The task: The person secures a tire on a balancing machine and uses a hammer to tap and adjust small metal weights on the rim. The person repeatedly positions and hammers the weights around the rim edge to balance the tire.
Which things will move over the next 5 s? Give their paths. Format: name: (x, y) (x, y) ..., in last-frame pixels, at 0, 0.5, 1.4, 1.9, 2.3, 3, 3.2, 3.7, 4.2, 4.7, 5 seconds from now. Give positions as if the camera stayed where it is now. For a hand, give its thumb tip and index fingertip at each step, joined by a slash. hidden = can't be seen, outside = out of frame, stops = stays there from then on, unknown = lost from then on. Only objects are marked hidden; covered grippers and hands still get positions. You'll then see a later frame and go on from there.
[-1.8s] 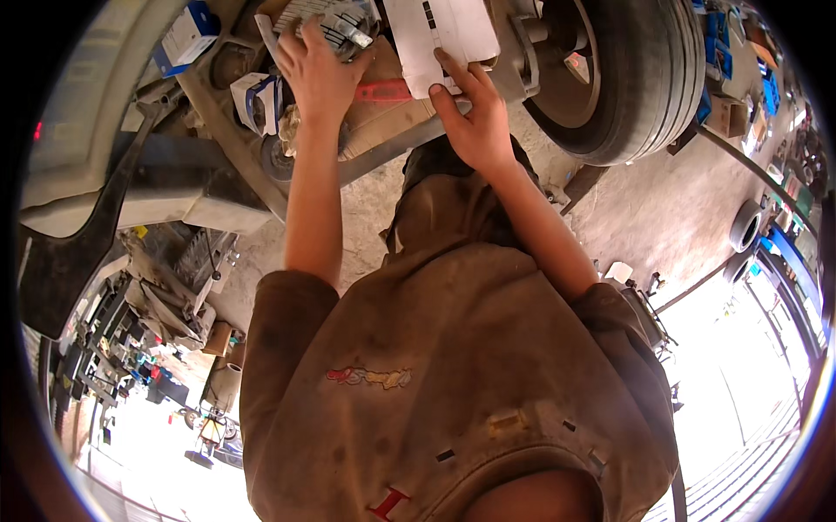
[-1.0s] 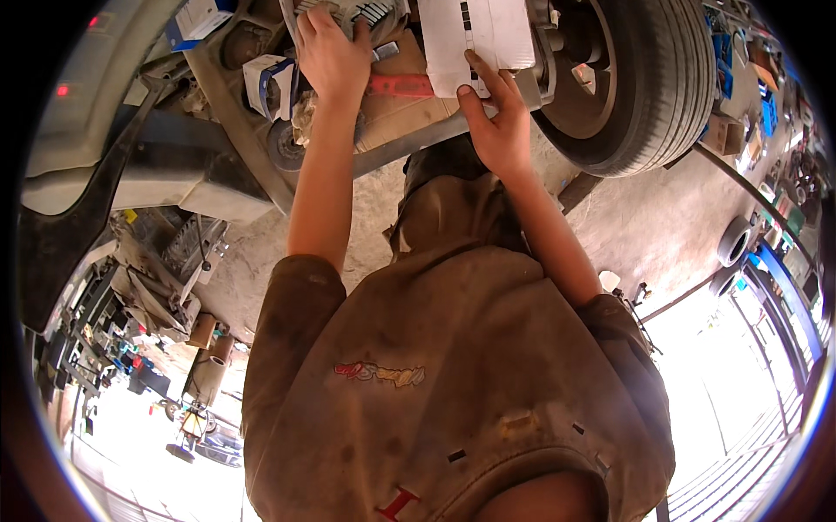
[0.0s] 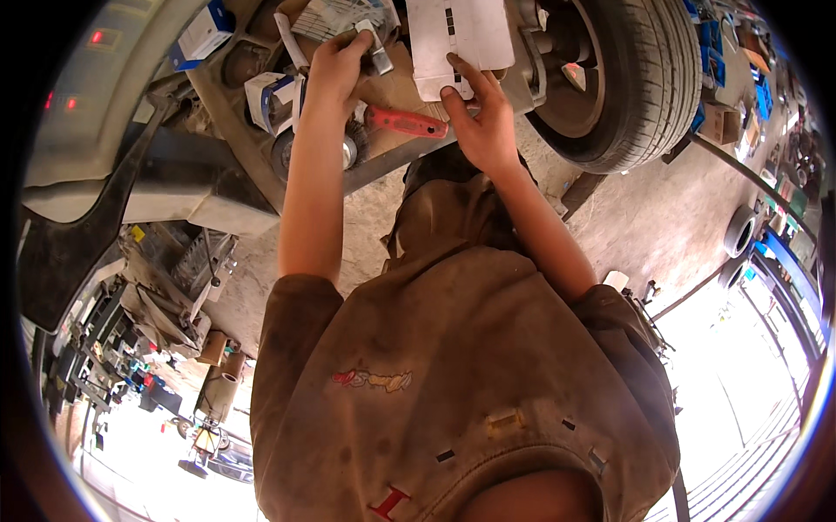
car wheel with black tire and silver rim: (609, 72) (609, 72) (609, 72) (609, 72) (609, 72) (609, 72) (609, 72) (627, 53) (634, 55) (614, 46) (589, 29)
small open blue and white box: (272, 100) (272, 100) (272, 100) (272, 100) (272, 100) (272, 100) (272, 100) (272, 100) (272, 100) (277, 95) (251, 107)
left hand: (370, 31)/(373, 37) (384, 30)/(376, 30) (406, 45)/(386, 26) (381, 30)/(367, 8) (375, 34)/(367, 13) (424, 32)/(411, 11) (457, 46)/(454, 24) (483, 88)/(475, 66) (414, 160)/(405, 154) (311, 93)/(254, 82) (265, 102)/(234, 102)
right hand: (446, 90)/(451, 57) (448, 94)/(452, 62) (452, 96)/(453, 61) (446, 100)/(448, 63) (439, 104)/(446, 62) (441, 120)/(453, 78) (461, 128)/(471, 91) (628, 135)/(635, 120) (650, 111)/(664, 91) (652, 105)/(666, 85) (659, 104)/(672, 86)

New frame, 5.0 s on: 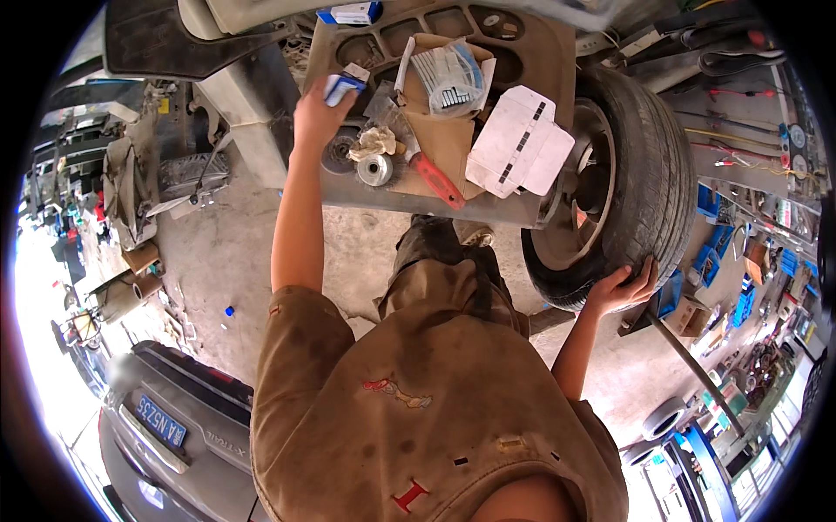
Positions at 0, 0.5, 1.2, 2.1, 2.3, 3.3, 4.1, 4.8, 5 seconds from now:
car wheel with black tire and silver rim: (609, 187) (603, 177) (617, 192) (629, 255) (637, 264) (697, 218) stops
small open blue and white box: (344, 87) (345, 89) (367, 99) hidden hidden hidden hidden hidden hidden
left hand: (355, 92)/(335, 73) (353, 91)/(336, 76) (378, 113)/(356, 82) (638, 283)/(660, 265) (650, 281)/(663, 265) (700, 262)/(692, 260) (763, 234)/(756, 238) (813, 231)/(816, 226) (813, 224)/(818, 219)
right hand: (631, 265)/(650, 256) (592, 222)/(617, 211) (621, 248)/(661, 251) (551, 367)/(552, 365) (572, 362)/(568, 366) (686, 310)/(675, 308) (773, 277)/(770, 268) (774, 239)/(769, 239) (775, 237)/(770, 237)

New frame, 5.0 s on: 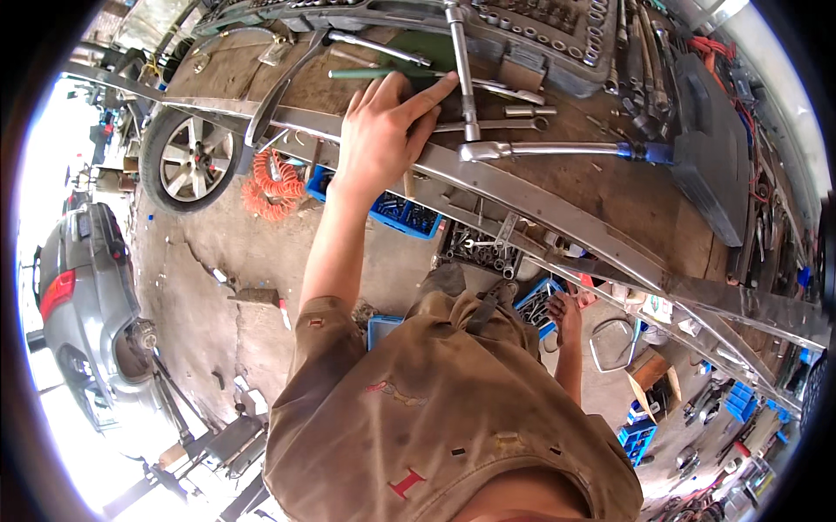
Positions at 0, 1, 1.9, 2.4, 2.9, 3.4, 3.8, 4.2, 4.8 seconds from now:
car wheel with black tire and silver rim: (192, 158) (192, 158) (192, 158) (192, 158) (192, 158) (194, 167) (199, 153) (192, 149) (168, 165)
dark-handled flat screwdriver: hidden (136, 277) (214, 316) (160, 238) (196, 209) (208, 209) (229, 188) (254, 217) (236, 244)
left hand: (431, 111)/(454, 77) (110, 328)/(98, 301) (217, 327)/(218, 316) (158, 248)/(165, 244) (135, 168)/(133, 160) (147, 157)/(142, 144) (149, 159)/(144, 148) (147, 166)/(143, 154) (145, 188)/(143, 176)
right hand: (566, 294)/(555, 293) (490, 262)/(488, 267) (219, 244)/(225, 250) (157, 229)/(161, 230) (191, 209)/(195, 209) (205, 209)/(212, 206) (226, 190)/(230, 185) (252, 217)/(257, 214) (233, 242)/(240, 241)

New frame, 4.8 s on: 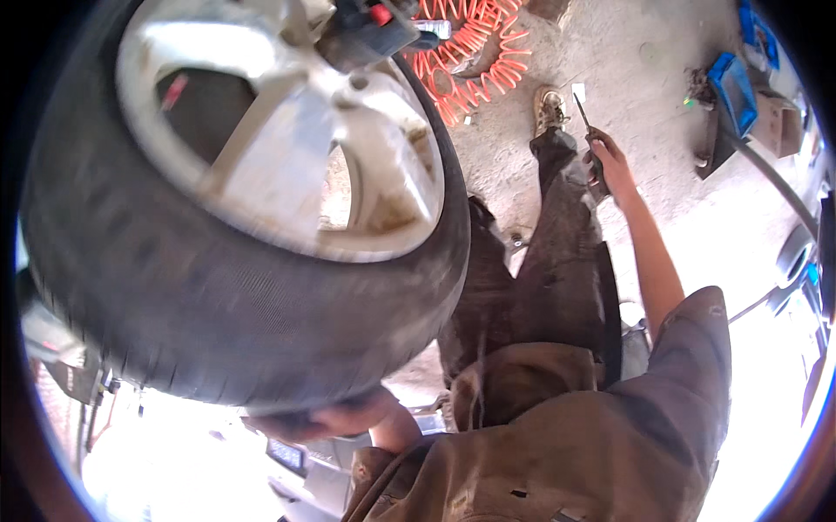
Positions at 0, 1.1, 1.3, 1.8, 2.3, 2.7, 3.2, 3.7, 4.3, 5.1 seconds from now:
car wheel with black tire and silver rim: (255, 176) (250, 201) (229, 230) (224, 243) (214, 251) (226, 233) (211, 268) (201, 287) (278, 177) (300, 167)
dark-handled flat screwdriver: (593, 141) (335, 316) (319, 286) (305, 277) (315, 279) (311, 304) (319, 320) (268, 350) (252, 295) (293, 282)
left hand: (314, 392)/(247, 383) (336, 334)/(337, 312) (322, 305)/(322, 281) (308, 298)/(306, 260) (324, 301)/(311, 270) (312, 322)/(313, 304) (315, 340)/(332, 334) (268, 348)/(297, 334) (383, 263)/(394, 248) (363, 218)/(357, 201)
right hand: (593, 141)/(586, 132) (155, 388)/(73, 344) (156, 380)/(74, 315) (165, 391)/(81, 324) (200, 405)/(107, 361) (300, 399)/(225, 393) (219, 402)/(128, 356) (290, 434)/(247, 362) (225, 310)/(228, 288) (261, 308)/(280, 276)

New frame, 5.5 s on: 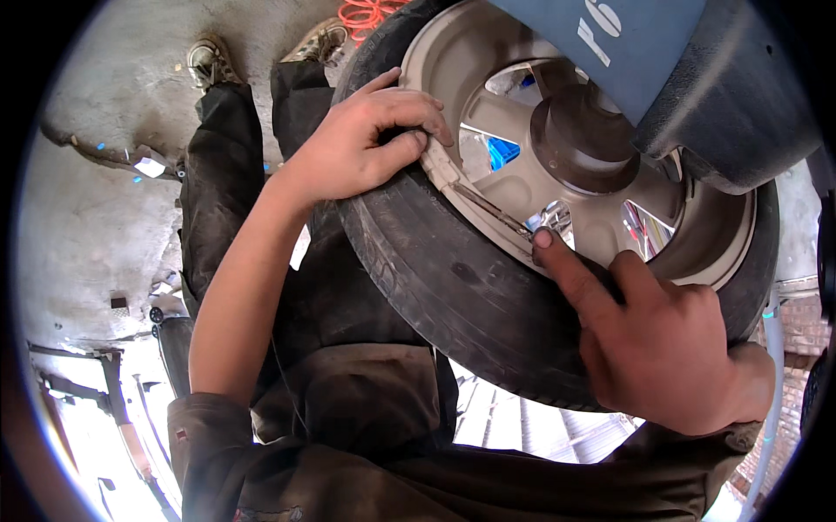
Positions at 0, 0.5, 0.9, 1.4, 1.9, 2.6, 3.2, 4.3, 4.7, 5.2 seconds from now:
car wheel with black tire and silver rim: (555, 189) (543, 184) (560, 184) (566, 181) (562, 184) (556, 183) (555, 175) (559, 187) (552, 180) (541, 169)
dark-handled flat screwdriver: (536, 243) (531, 245) (533, 246) (541, 214) (555, 253) (548, 242) (545, 223) (552, 209) (538, 213) (518, 214)
left hand: (413, 141)/(440, 143) (399, 106)/(409, 101) (424, 125)/(430, 118) (425, 116)/(418, 114) (429, 136)/(424, 134) (428, 134)/(420, 131) (439, 115)/(429, 113) (445, 121)/(432, 125) (447, 121)/(435, 125) (441, 115)/(431, 110)
right hand: (611, 329)/(555, 242) (615, 332)/(554, 240) (592, 314)/(545, 236) (617, 260)/(551, 216) (616, 326)/(571, 254) (629, 311)/(572, 236) (564, 254)/(588, 270) (570, 242)/(587, 197) (546, 224)/(588, 245) (524, 215)/(568, 271)

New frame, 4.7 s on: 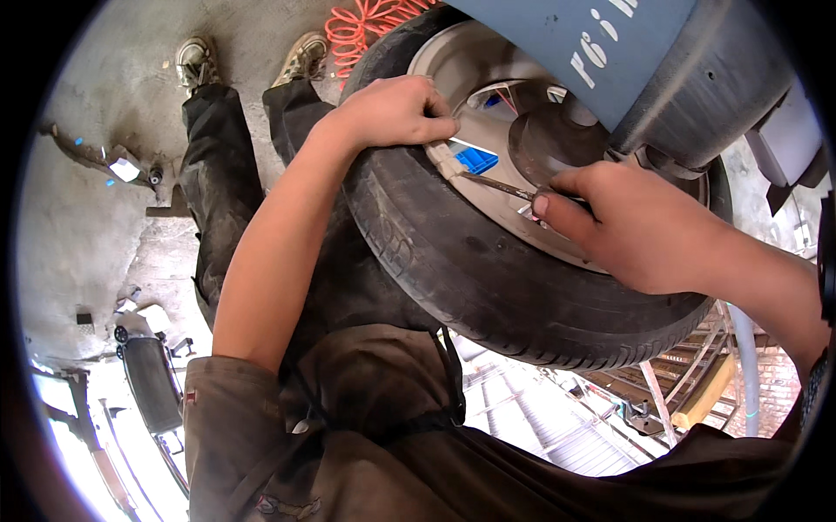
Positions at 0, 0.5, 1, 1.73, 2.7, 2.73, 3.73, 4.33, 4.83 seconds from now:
car wheel with black tire and silver rim: (538, 180) (531, 170) (588, 190) (543, 189) (541, 198) (541, 196) (546, 198) (543, 202) (546, 195)
dark-handled flat screwdriver: (538, 200) (526, 198) (563, 207) (523, 222) (517, 238) (517, 238) (508, 246) (516, 242) (506, 240)
left hand: (447, 129)/(433, 133) (444, 123)/(431, 120) (587, 290)/(584, 217) (623, 292)/(628, 256) (601, 373)/(587, 342) (598, 373)/(583, 344) (582, 350)/(560, 352) (595, 352)/(577, 338) (593, 346)/(574, 332)
right hand: (548, 205)/(577, 226) (535, 196)/(564, 245) (570, 231)/(591, 146) (690, 340)/(702, 299) (665, 351)/(700, 308) (665, 350)/(700, 308) (660, 375)/(694, 312) (660, 369)/(694, 314) (675, 371)/(691, 313)

